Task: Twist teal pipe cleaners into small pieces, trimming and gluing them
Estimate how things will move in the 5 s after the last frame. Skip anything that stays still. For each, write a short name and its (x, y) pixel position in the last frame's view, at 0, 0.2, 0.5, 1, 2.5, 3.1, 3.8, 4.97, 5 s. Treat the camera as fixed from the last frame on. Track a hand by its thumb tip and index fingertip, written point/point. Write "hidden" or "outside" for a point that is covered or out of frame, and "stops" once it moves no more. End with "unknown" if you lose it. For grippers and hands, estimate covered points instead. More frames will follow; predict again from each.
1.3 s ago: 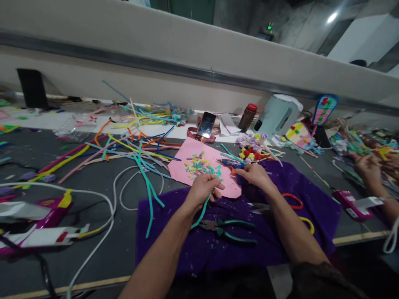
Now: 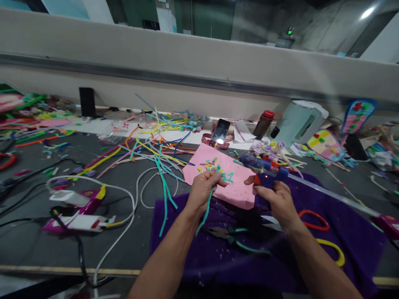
teal pipe cleaner with coiled tip: (209, 202) (208, 202) (208, 202) (208, 203) (207, 203) (207, 201) (208, 203) (205, 215) (205, 215)
blue hot glue gun: (267, 169) (258, 175) (255, 180) (253, 180) (248, 183) (253, 168) (237, 168) stops
left hand: (222, 174)/(223, 182) (222, 174)/(222, 182) (222, 174)/(222, 181) (222, 175)/(223, 182) (222, 176)/(223, 182) (221, 174)/(222, 181) (224, 178)/(223, 187) (231, 189)/(228, 200) (231, 189)/(228, 200)
right hand: (258, 188)/(253, 187) (254, 193)/(248, 191) (251, 198)/(247, 197) (250, 197)/(251, 203) (248, 199)/(250, 205) (257, 177)/(252, 181) (243, 176)/(241, 175) (238, 183)/(234, 183) (238, 183)/(233, 184)

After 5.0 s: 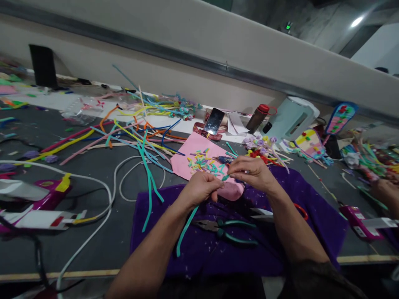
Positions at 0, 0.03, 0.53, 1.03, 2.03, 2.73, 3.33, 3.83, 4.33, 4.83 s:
teal pipe cleaner with coiled tip: (195, 210) (195, 210) (195, 211) (196, 211) (190, 211) (194, 208) (215, 202) stops
left hand: (224, 183)/(219, 195) (224, 183)/(220, 195) (222, 185)/(219, 196) (221, 184)/(218, 194) (224, 179)/(223, 192) (224, 177)/(224, 188) (217, 169)/(220, 169) (213, 166)/(215, 166) (214, 167)/(215, 169) (217, 168)/(216, 169)
right hand: (232, 177)/(227, 177) (232, 177)/(227, 178) (229, 180)/(224, 181) (228, 178)/(224, 180) (227, 186)/(219, 169) (228, 179)/(221, 163) (214, 177)/(214, 182) stops

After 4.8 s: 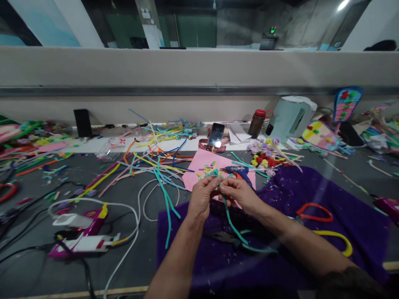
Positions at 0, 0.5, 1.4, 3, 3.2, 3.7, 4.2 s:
teal pipe cleaner with coiled tip: (227, 211) (197, 207) (198, 203) (192, 200) (193, 200) (194, 201) (202, 204)
left hand: (221, 179)/(222, 180) (202, 174)/(205, 175) (202, 173)/(206, 173) (193, 171)/(196, 171) (194, 171)/(198, 171) (195, 171)/(200, 172) (208, 173)/(210, 176)
right hand: (220, 188)/(223, 194) (245, 178)/(246, 181) (236, 177)/(241, 181) (227, 187)/(226, 188) (224, 178)/(222, 181) (211, 174)/(213, 172) (218, 172)/(216, 170)

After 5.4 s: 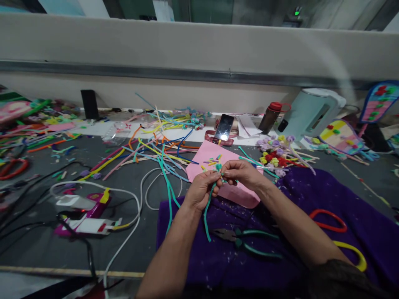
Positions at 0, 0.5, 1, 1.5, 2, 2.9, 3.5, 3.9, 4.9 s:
teal pipe cleaner with coiled tip: (209, 200) (208, 199) (222, 204) (213, 223) (203, 237) (216, 197) (209, 196) stops
blue hot glue gun: (242, 166) (242, 166) (247, 167) (262, 164) (265, 164) (260, 165) (249, 173) (248, 175) (247, 177)
pink sheet with pipe cleaner snippets: (223, 170) (223, 170) (223, 170) (226, 166) (226, 171) (223, 179) stops
left hand: (221, 173)/(220, 180) (219, 171)/(218, 178) (242, 187)/(239, 192) (242, 190)/(240, 195) (230, 185)/(229, 187) (225, 184)/(225, 189) (216, 179)/(215, 183) stops
right hand: (225, 175)/(224, 175) (232, 163)/(228, 167) (248, 178)/(255, 181) (260, 171)/(259, 171) (262, 172)/(262, 168) (266, 182)/(260, 173) (256, 195)/(249, 187) (253, 197)/(248, 189) (252, 198)/(246, 193)

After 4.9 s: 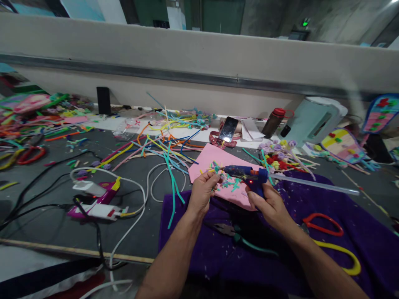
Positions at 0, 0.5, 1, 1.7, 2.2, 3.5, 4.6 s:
teal pipe cleaner with coiled tip: (211, 188) (212, 188) (212, 188) (213, 185) (215, 193) (224, 189) (222, 189)
blue hot glue gun: (248, 174) (248, 174) (248, 174) (263, 160) (249, 169) (245, 167) (245, 167)
left hand: (220, 175)/(219, 181) (220, 175)/(218, 181) (220, 175)/(218, 180) (221, 175)/(220, 180) (225, 177)/(224, 184) (231, 187)/(232, 193) (229, 188)/(229, 194)
right hand: (252, 194)/(247, 189) (252, 193)/(248, 192) (252, 194)/(248, 193) (263, 176)/(260, 171) (254, 175)/(258, 170) (242, 178)/(240, 180) (240, 181)/(239, 183)

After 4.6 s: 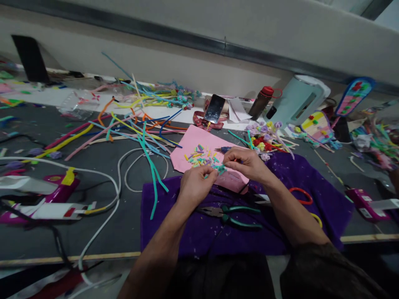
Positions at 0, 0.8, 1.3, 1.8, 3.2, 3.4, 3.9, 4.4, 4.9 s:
teal pipe cleaner with coiled tip: (209, 174) (208, 175) (209, 174) (208, 167) (214, 169) (214, 169) (195, 193) (194, 191) (192, 189)
left hand: (216, 173)/(215, 179) (216, 173)/(216, 179) (216, 173)/(217, 178) (213, 164)/(214, 172) (215, 167)/(216, 175) (216, 167)/(216, 174) (203, 161)/(204, 160) (202, 159)/(205, 159) (200, 158)/(202, 157)
right hand: (228, 165)/(227, 167) (225, 166)/(224, 168) (227, 167)/(226, 169) (237, 151)/(228, 153) (222, 172)/(217, 160) (224, 169)/(222, 144) (264, 133)/(263, 137) (308, 121)/(301, 136) (302, 124)/(305, 119)

